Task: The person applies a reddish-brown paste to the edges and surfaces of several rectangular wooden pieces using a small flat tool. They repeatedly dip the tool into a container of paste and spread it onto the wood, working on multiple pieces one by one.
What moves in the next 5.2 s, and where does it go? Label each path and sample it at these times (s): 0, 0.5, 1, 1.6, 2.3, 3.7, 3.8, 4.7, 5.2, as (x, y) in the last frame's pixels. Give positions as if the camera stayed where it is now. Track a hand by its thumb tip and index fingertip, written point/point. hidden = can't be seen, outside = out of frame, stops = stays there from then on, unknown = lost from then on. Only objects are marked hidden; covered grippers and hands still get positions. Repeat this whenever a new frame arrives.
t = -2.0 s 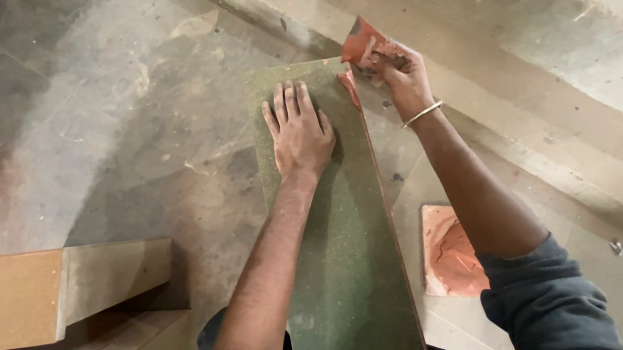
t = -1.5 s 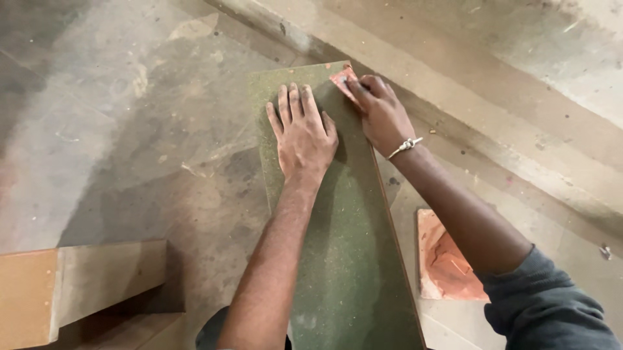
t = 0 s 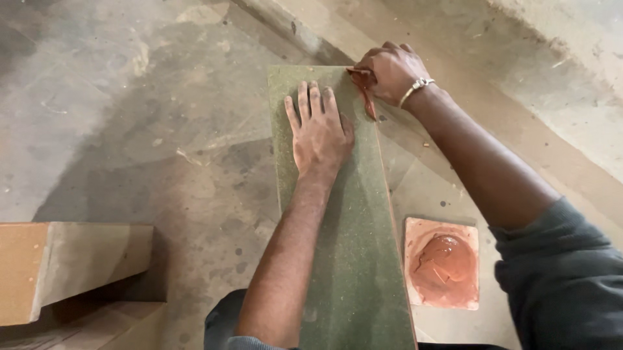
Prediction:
green wooden drawer: (341, 214) (343, 209) (341, 211) (339, 210) (339, 203) (330, 207) (329, 207) (325, 217) (318, 217)
small flat metal putty scraper: (362, 74) (381, 97) (369, 96) (375, 129) (381, 186) (395, 211) (389, 219) (398, 250) (381, 235)
left hand: (341, 117)/(324, 88) (337, 108)/(323, 79) (336, 113)/(323, 86) (336, 113)/(326, 90) (338, 108)/(329, 86) (346, 155)/(351, 126) (346, 158)/(350, 129) (345, 186)/(354, 154) (343, 212)/(353, 177)
right hand: (367, 75)/(359, 69) (394, 104)/(370, 90) (382, 104)/(366, 89) (393, 147)/(377, 124) (388, 186)/(374, 186) (410, 242)/(394, 217) (398, 250)/(388, 229) (416, 279)/(399, 249) (395, 258)/(384, 229)

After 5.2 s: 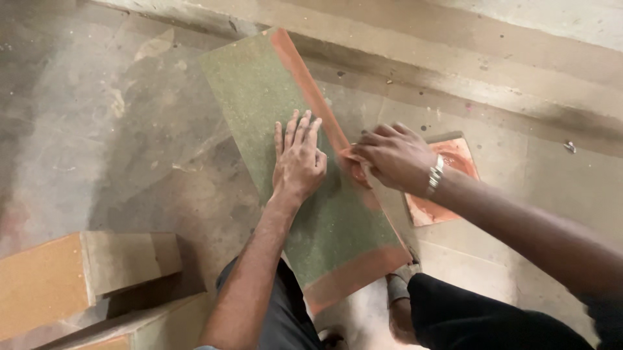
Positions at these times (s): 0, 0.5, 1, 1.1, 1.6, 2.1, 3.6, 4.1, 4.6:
green wooden drawer: (299, 163) (300, 159) (297, 158) (298, 157) (294, 160) (292, 156) (279, 169) (306, 171) (340, 194)
small flat metal putty scraper: (352, 156) (390, 224) (365, 165) (351, 166) (401, 252) (402, 234) (428, 198) (435, 199) (417, 201)
left hand: (318, 151)/(315, 119) (323, 151)/(319, 120) (322, 157)/(325, 115) (318, 154)/(320, 110) (321, 157)/(322, 120) (321, 157)/(319, 119) (255, 180)/(245, 177) (284, 178)/(274, 162) (296, 195)/(296, 180)
right hand: (370, 170)/(354, 150) (413, 236)/(387, 221) (388, 182)/(366, 161) (365, 172)/(351, 160) (422, 262)/(396, 246) (432, 258)/(408, 227) (422, 204)/(418, 199) (425, 209)/(426, 206) (420, 203)/(415, 196)

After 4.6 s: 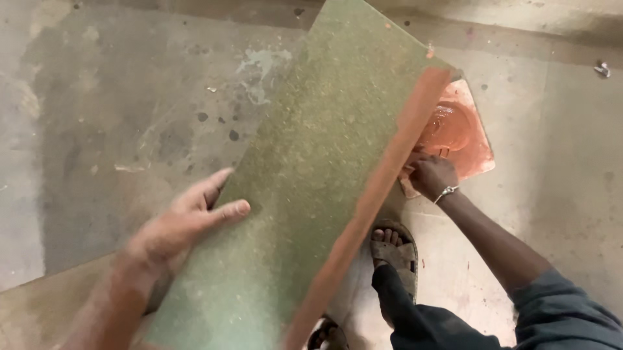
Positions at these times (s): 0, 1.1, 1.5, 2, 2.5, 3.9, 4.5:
green wooden drawer: (307, 190) (258, 189) (259, 190) (261, 189) (264, 189) (259, 184) (256, 183)
small flat metal putty scraper: (413, 163) (317, 3) outside (347, 0) (359, 16) (391, 12) (418, 52)
left hand: (246, 205)/(252, 178) (280, 51)/(262, 28) (279, 49)/(263, 27) (283, 54)/(265, 30) (284, 53)/(265, 27) stops
right hand: (416, 166)/(410, 157) (349, 8)/outside outside outside (398, 5)/(357, 18) (420, 20)/(395, 3) (449, 44)/(405, 57)

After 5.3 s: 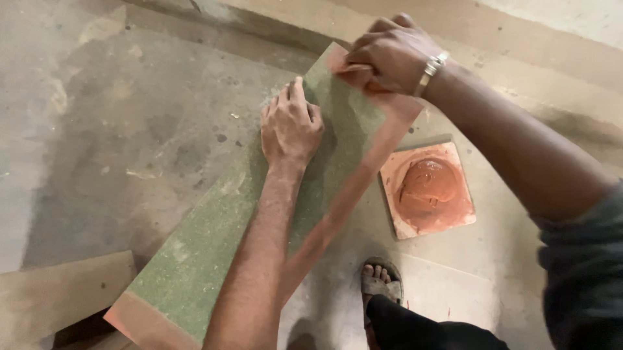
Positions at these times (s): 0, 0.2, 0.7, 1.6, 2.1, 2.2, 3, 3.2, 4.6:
green wooden drawer: (268, 209) (267, 209) (265, 209) (265, 207) (281, 189) (278, 187) (251, 154) (257, 160) (260, 158)
small flat metal putty scraper: (350, 68) (384, 94) (407, 118) (379, 206) (425, 205) (421, 205) (422, 218) (409, 225) (322, 222)
left hand: (307, 103)/(294, 78) (307, 104)/(296, 79) (310, 99)/(298, 75) (304, 99)/(290, 76) (248, 165)/(214, 189) (240, 164)/(211, 192) (292, 185)/(272, 188) (307, 195)/(293, 195) (302, 223)/(310, 208)
right hand: (370, 78)/(350, 62) (398, 94)/(379, 93) (431, 133)/(403, 117) (399, 222)/(377, 208) (430, 211)/(423, 201) (419, 211)/(413, 199) (425, 217)/(420, 218) (418, 223)/(414, 218) (366, 131)/(372, 89)

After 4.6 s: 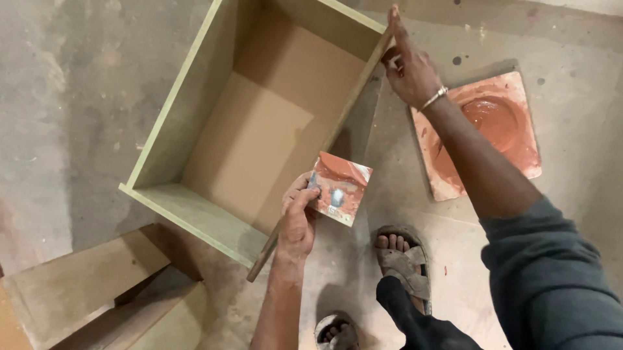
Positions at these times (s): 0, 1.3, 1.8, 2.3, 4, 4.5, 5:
small flat metal putty scraper: (339, 188) (323, 186) (305, 191) (318, 218) (255, 188) (248, 190) (224, 200)
left hand: (315, 191)/(324, 172) (300, 194)/(308, 176) (281, 197)/(287, 175) (295, 211)/(312, 189) (233, 195)/(236, 173) (221, 200)/(225, 177) (198, 213)/(204, 187)
right hand: (393, 66)/(398, 5) (391, 86)/(390, 32) (385, 81)/(378, 36) (352, 205)/(317, 176) (335, 168)/(331, 160) (321, 223)/(300, 196) (305, 230)/(283, 205)

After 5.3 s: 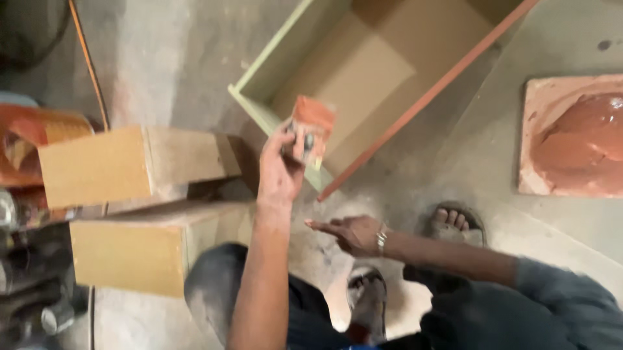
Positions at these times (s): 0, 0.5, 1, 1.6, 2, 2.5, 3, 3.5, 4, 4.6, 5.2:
green wooden drawer: (370, 60) (370, 60) (370, 60) (370, 56) outside outside hidden outside outside hidden hidden
small flat metal putty scraper: (311, 131) (364, 171) (422, 111) (502, 161) (576, 231) outside (482, 348) (477, 326) (573, 278) (427, 121) (493, 141)
left hand: (287, 135)/(297, 115) (344, 155)/(362, 138) (389, 119)/(396, 103) (392, 134)/(383, 122) outside/(417, 1) outside outside outside outside (204, 123)/(190, 110) (114, 175)/(124, 166)
right hand: (358, 190)/(326, 185) (430, 177)/(391, 147) (441, 181)/(437, 146) (513, 187)/(494, 187) (576, 263)/(549, 252) outside outside/(458, 348) outside/(476, 341) (608, 277)/(596, 266) (440, 130)/(431, 121) (505, 147)/(492, 133)

